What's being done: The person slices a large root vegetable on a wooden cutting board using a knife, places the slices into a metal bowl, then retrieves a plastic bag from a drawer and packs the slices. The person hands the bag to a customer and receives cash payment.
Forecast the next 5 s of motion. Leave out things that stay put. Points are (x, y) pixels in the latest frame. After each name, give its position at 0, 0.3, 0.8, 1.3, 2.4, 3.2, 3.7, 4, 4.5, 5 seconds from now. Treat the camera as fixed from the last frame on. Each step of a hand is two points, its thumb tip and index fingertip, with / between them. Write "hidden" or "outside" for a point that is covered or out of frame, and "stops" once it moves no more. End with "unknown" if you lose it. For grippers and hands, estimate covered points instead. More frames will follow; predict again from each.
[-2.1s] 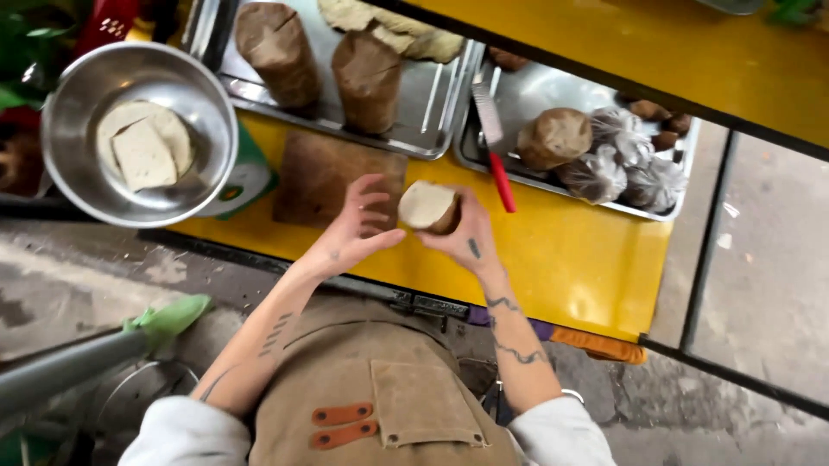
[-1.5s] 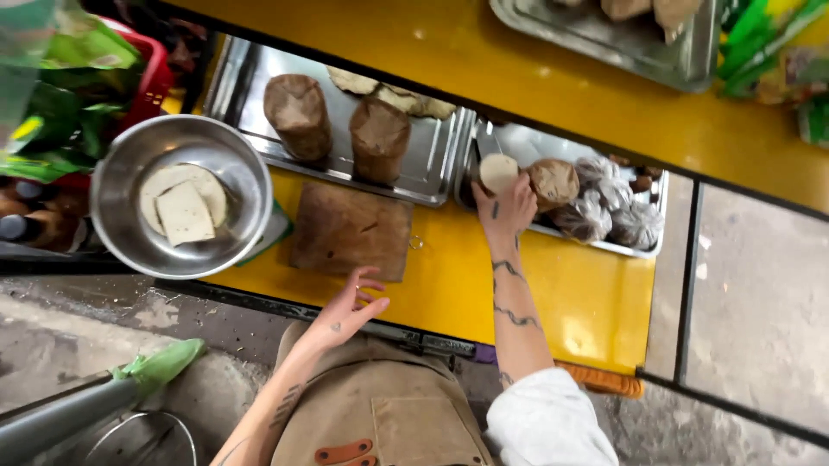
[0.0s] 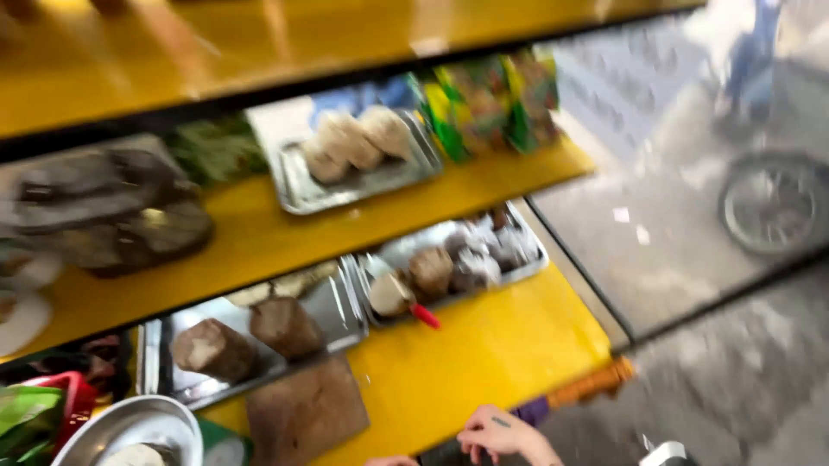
yellow cabinet door draped with cloths: (551, 401) (551, 401) (551, 401) (540, 417) outside outside outside stops
white foam box of bags: hidden hidden hidden hidden hidden (487, 366) (510, 370) (503, 398) (493, 398) (501, 405)
left hand: outside/(428, 464) outside outside outside outside unknown
right hand: (460, 441)/(469, 455) outside outside (467, 463)/outside outside unknown

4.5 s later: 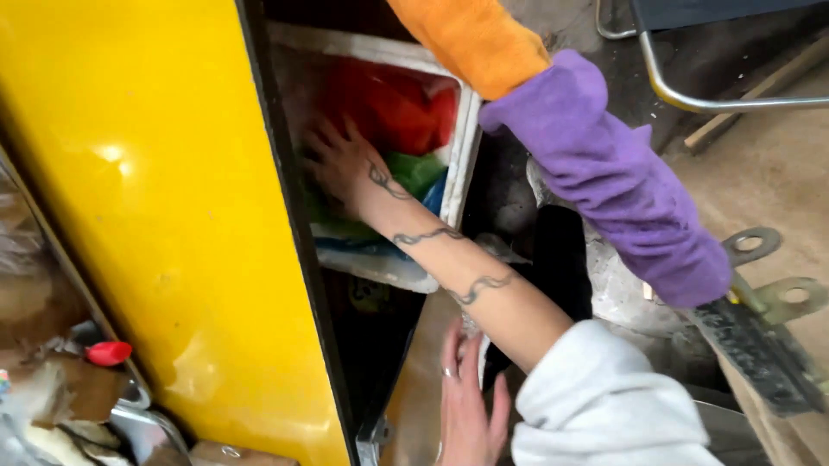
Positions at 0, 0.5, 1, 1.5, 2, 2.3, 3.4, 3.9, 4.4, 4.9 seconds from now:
clear plastic bag: hidden (354, 110) (407, 63) (441, 373) outside outside outside outside outside outside
white foam box of bags: (376, 155) (381, 159) (393, 167) (408, 185) stops
left hand: (498, 375)/(480, 332) (481, 303)/(456, 261) (467, 289)/(454, 268) (402, 454)/(389, 371) outside outside outside outside outside outside
right hand: (331, 204)/(296, 165) (379, 151)/(366, 160) (392, 109)/(383, 119) (541, 279)/(523, 313) outside outside outside outside outside outside

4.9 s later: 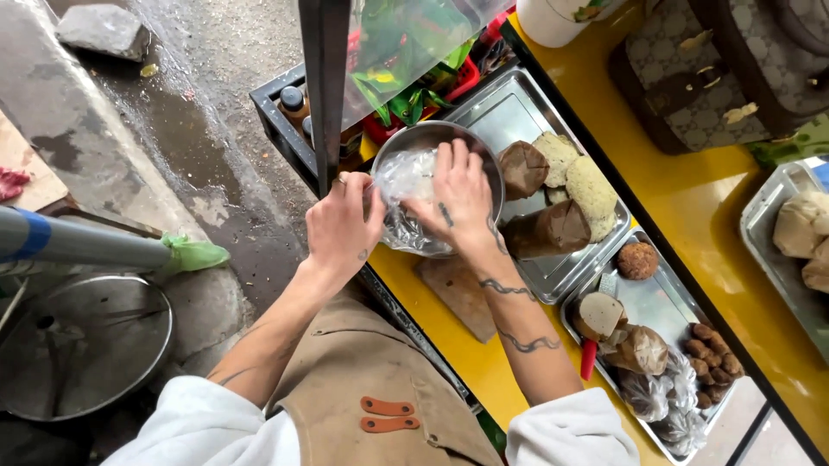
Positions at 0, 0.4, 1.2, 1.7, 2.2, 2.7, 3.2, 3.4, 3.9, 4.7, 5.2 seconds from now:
cut paper-wrapped vegetarian roll: (601, 317) (601, 317) (601, 317) (601, 317) (601, 317) (601, 317) (601, 317) (601, 317) (601, 317) (575, 308) (593, 306)
stack of pale slices: (428, 194) (431, 199) (522, 233) (503, 337) (514, 360) (553, 398) (574, 414) (580, 435) (533, 442) outside (545, 455)
clear plastic bag: (412, 197) (429, 171) (534, 234) (514, 332) (523, 369) (565, 401) (588, 414) (599, 438) (549, 445) outside (561, 457)
left hand: (376, 193)/(368, 186) (397, 162)/(390, 164) (460, 191)/(465, 139) (528, 292)/(517, 298) (539, 359)/(532, 356) (557, 425)/(561, 390) (614, 434)/(608, 403) (589, 423)/(600, 420) (598, 444)/(616, 428) (550, 322)/(590, 294) (601, 376)/(657, 341)
right hand: (403, 204)/(444, 150) (422, 189)/(434, 177) (485, 226)/(485, 199) (543, 337)/(502, 319) (536, 398)/(528, 399) (587, 420)/(601, 396) (580, 421)/(580, 411) (615, 442)/(598, 433) (571, 430)/(558, 448) (561, 452)/(541, 451) (580, 454)/(561, 451)

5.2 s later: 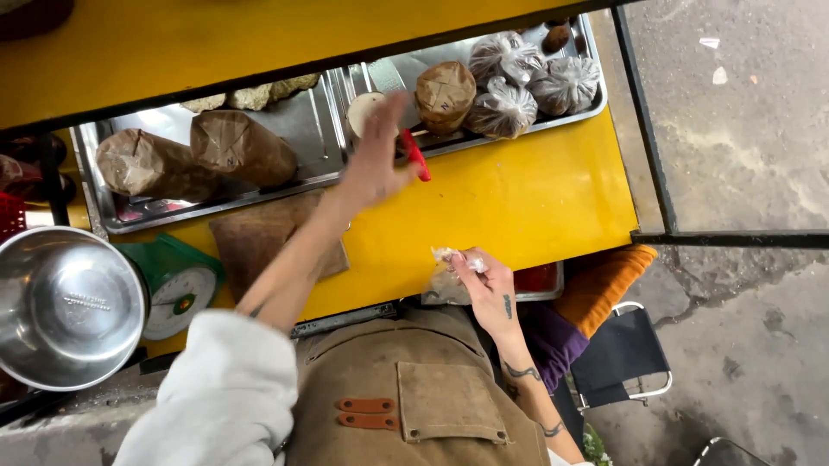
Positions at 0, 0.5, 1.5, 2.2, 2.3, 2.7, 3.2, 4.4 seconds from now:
stack of pale slices: (447, 286) (414, 291) (404, 272) (435, 295) (427, 298) (411, 299) (395, 326) (350, 366)
clear plastic bag: (451, 277) (428, 287) (407, 269) (436, 293) (427, 295) (410, 299) (393, 325) (349, 364)
yellow cabinet door draped with cloths: (576, 317) (576, 317) (576, 317) (576, 317) (576, 317) (576, 317) (561, 335) (524, 285)
white foam box of bags: (531, 281) (531, 281) (531, 281) (531, 281) (512, 284) hidden hidden hidden
left hand: (424, 172)/(405, 94) (430, 274)/(433, 272) (355, 239)/(360, 246) (426, 316)/(414, 328) (419, 321)/(402, 337) (399, 326)/(377, 343) (369, 348)/(343, 362) (324, 394)/(302, 401)
right hand: (458, 256)/(450, 271) (439, 276)/(426, 290) (453, 273)/(465, 284) (482, 310)/(486, 324) (486, 302)/(490, 292) (492, 288)/(489, 285) (541, 347)/(546, 366) (453, 320)/(442, 335)

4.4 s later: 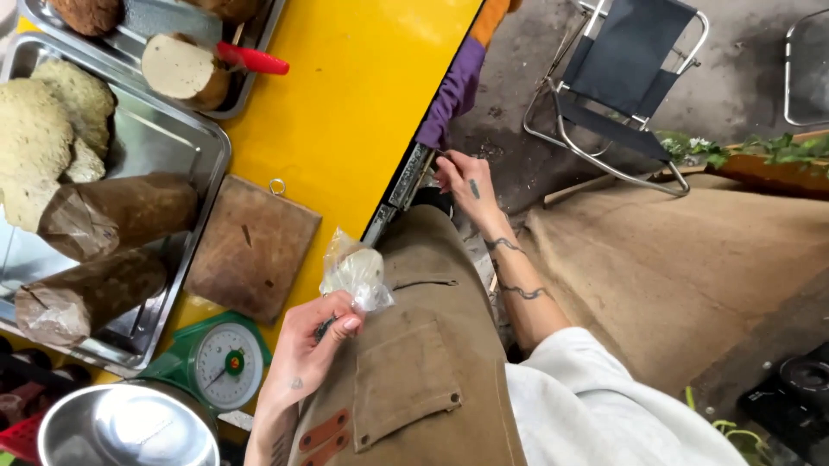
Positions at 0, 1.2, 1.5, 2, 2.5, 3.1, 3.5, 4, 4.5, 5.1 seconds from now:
stack of pale slices: (359, 273) (483, 126) outside outside outside outside outside outside hidden outside
clear plastic bag: (356, 273) (478, 104) outside outside outside outside outside outside hidden outside
left hand: (354, 315)/(350, 335) (478, 61)/(468, 109) outside outside outside outside outside outside outside outside
right hand: (439, 157)/(444, 178) (471, 81)/(463, 76) outside outside outside outside outside outside unknown

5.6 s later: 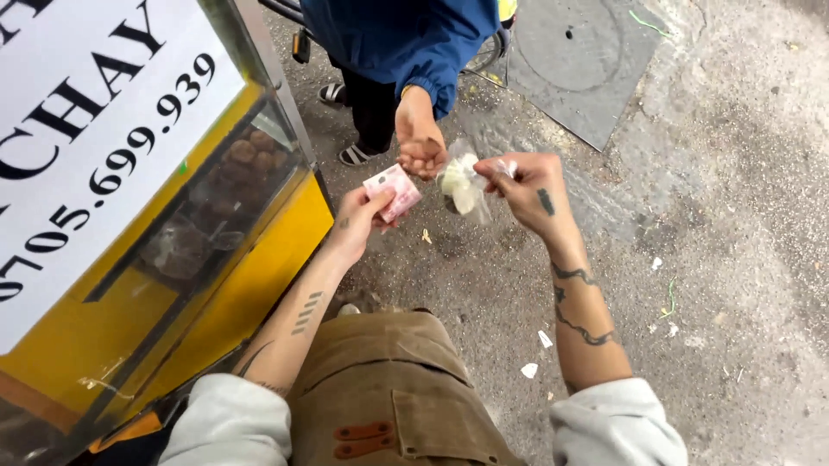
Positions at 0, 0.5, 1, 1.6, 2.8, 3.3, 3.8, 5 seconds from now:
stack of pale slices: (459, 189) (432, 154) hidden hidden hidden hidden hidden hidden
clear plastic bag: (464, 185) (433, 151) hidden hidden hidden hidden hidden hidden
pink banknote: (392, 192) (376, 264) (368, 284) (396, 293) (453, 289) (445, 282) (424, 277) (420, 276)
wad of banknotes: hidden hidden hidden hidden (462, 258) (430, 245) (400, 237) (400, 234)
blue banknote: hidden hidden hidden hidden hidden (451, 251) (513, 310) (445, 204)
left hand: (394, 189)/(394, 198) (390, 260)/(384, 253) (382, 279)/(369, 271) (406, 276)/(402, 272) (441, 241)/(482, 241) (457, 249)/(439, 225) (424, 240)/(409, 220) (427, 229)/(403, 214)
right hand: (479, 159)/(476, 170) (448, 104)/(464, 124) (490, 340)/(471, 333) (430, 320)/(425, 312) (476, 280)/(451, 249) (456, 261)/(464, 233) (497, 274)/(503, 265) (437, 237)/(443, 227)

